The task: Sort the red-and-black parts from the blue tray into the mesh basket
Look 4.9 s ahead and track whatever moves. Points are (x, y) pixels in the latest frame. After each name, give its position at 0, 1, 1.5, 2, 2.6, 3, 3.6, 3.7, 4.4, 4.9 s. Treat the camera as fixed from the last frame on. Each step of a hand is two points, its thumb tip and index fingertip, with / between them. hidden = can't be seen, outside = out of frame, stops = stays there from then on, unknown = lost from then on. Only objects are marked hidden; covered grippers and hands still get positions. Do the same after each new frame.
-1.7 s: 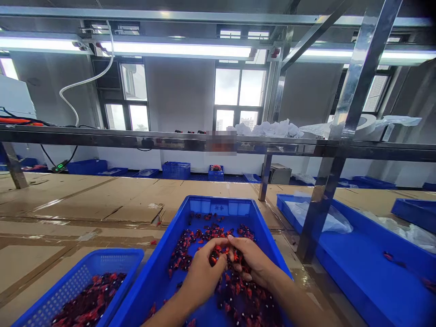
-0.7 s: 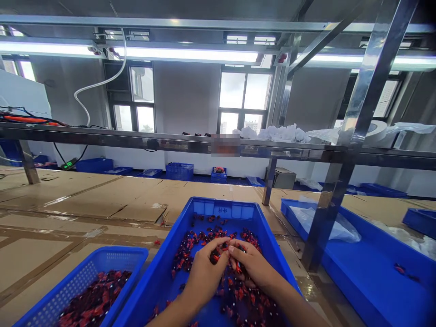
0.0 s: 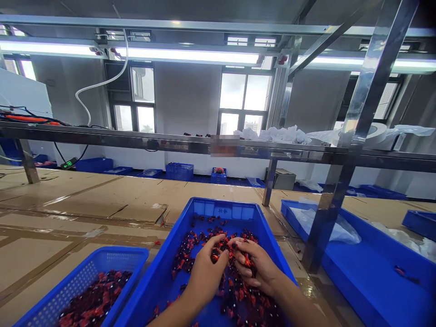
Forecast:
handful of red-and-black parts: (219, 252) hidden hidden hidden (209, 255) (210, 266) (204, 249) (204, 254) (201, 258) (200, 258)
handful of red-and-black parts: (245, 260) (119, 300) hidden hidden hidden hidden hidden hidden hidden hidden
right hand: (237, 242)/(230, 243) (105, 289)/(118, 302) outside/(56, 323) (218, 243)/(219, 244) (204, 284)/(205, 281) (212, 261)/(216, 262) (218, 252)/(214, 247) (217, 259)/(211, 252) (211, 257)/(216, 249) (217, 253)/(212, 246)

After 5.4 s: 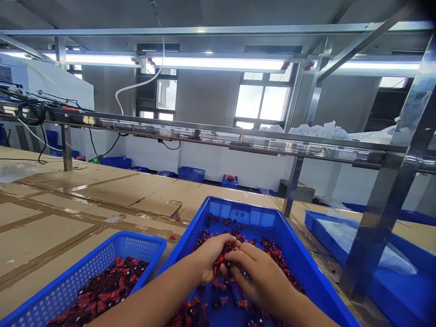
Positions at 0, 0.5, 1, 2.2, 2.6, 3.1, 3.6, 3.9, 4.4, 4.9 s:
handful of red-and-black parts: (221, 261) (228, 260) hidden (230, 261) (229, 260) (229, 262) (229, 266) (230, 269) (229, 260) (230, 265)
handful of red-and-black parts: (254, 255) (255, 259) (260, 255) (262, 259) (255, 255) (264, 259) (250, 259) (248, 262) (259, 264) (253, 254)
right hand: (236, 268)/(224, 261) (243, 256)/(238, 248) (254, 238)/(252, 246) (252, 239)/(251, 247) (241, 248)/(240, 253) (254, 240)/(255, 251) (235, 261)/(238, 261) (239, 268)/(238, 262) (241, 261)/(246, 257) (242, 243)/(248, 254)

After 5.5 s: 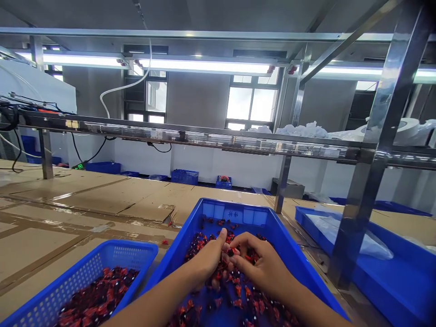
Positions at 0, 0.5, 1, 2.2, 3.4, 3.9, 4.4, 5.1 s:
handful of red-and-black parts: (222, 264) (222, 270) (224, 268) (220, 267) hidden hidden hidden (218, 272)
handful of red-and-black parts: (248, 255) (247, 261) (250, 265) (245, 258) (211, 259) (94, 297) hidden hidden
right hand: (234, 258)/(230, 250) (235, 244)/(236, 253) (237, 242)/(240, 258) (237, 252)/(230, 255) (200, 244)/(211, 265) (80, 273)/(91, 287) (222, 248)/(223, 252) (222, 288)/(216, 277)

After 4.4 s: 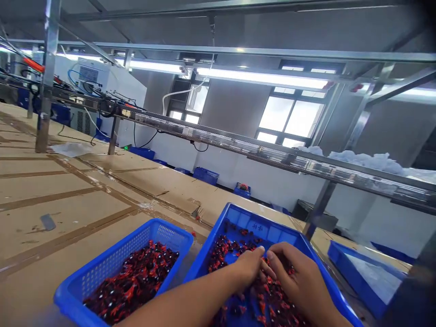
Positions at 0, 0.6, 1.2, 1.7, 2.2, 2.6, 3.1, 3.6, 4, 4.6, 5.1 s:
handful of red-and-black parts: hidden (252, 279) (251, 272) (250, 282) (253, 274) (259, 278) (260, 279) (257, 277) (256, 272) (258, 274) (257, 266)
handful of red-and-black parts: hidden hidden (288, 269) (287, 273) (286, 277) (283, 281) (274, 284) (289, 286) (284, 276) (286, 283) (297, 286)
left hand: (263, 244)/(272, 273) (258, 241)/(275, 266) (255, 231)/(270, 258) (248, 236)/(266, 261) (254, 233)/(269, 261) (256, 233)/(271, 270) (259, 234)/(280, 277) (249, 228)/(273, 260) (250, 226)/(271, 256) (257, 228)/(274, 260) (253, 225)/(273, 257)
right hand: (267, 258)/(266, 262) (262, 295)/(258, 283) (288, 257)/(279, 266) (255, 297)/(253, 285) (280, 257)/(276, 271) (276, 259)/(274, 272) (263, 284)/(257, 279) (272, 279)/(272, 278) (274, 265)/(273, 275) (271, 281)/(264, 265) (280, 280)/(274, 268)

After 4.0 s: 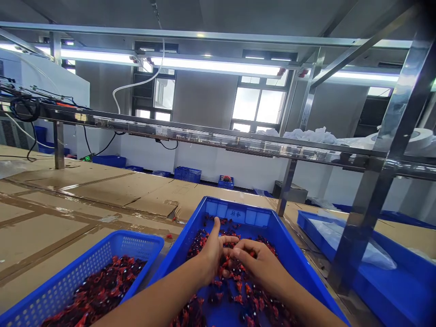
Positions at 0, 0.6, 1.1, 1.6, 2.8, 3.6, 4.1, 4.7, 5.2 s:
handful of red-and-black parts: (224, 260) (225, 261) (224, 254) (221, 254) (220, 245) (228, 244) hidden hidden hidden
handful of red-and-black parts: (245, 256) (246, 262) (253, 263) (255, 256) (251, 257) hidden hidden hidden (264, 248)
left hand: (216, 216)/(239, 240) (221, 217)/(241, 243) (218, 215)/(240, 240) (218, 213)/(239, 235) (220, 214)/(231, 226) (232, 243)/(235, 223) (243, 240)/(245, 233) (235, 222)/(236, 224) (235, 220)/(240, 234)
right hand: (236, 249)/(236, 259) (233, 265)/(226, 252) (239, 262)/(233, 252) (248, 237)/(246, 244) (238, 263)/(236, 257) (228, 250)/(236, 266) (237, 257)/(239, 260) (235, 261)/(233, 257) (249, 239)/(255, 259)

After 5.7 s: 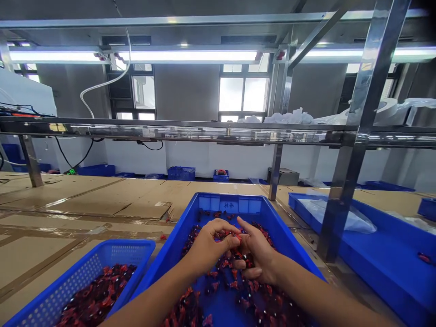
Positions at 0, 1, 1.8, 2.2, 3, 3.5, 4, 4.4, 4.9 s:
handful of red-and-black parts: (245, 256) (245, 248) (248, 244) (216, 247) hidden hidden hidden hidden hidden
handful of red-and-black parts: hidden outside (267, 307) hidden hidden (218, 236) (213, 234) stops
left hand: (240, 239)/(240, 234) (297, 315)/outside outside/(290, 325) unknown
right hand: (235, 220)/(232, 244) (230, 232)/(234, 245) (236, 221)/(236, 238) (202, 226)/(209, 248) (162, 244)/(174, 239) (222, 230)/(218, 227) (218, 232)/(216, 229) (224, 215)/(222, 211) (230, 217)/(227, 219)

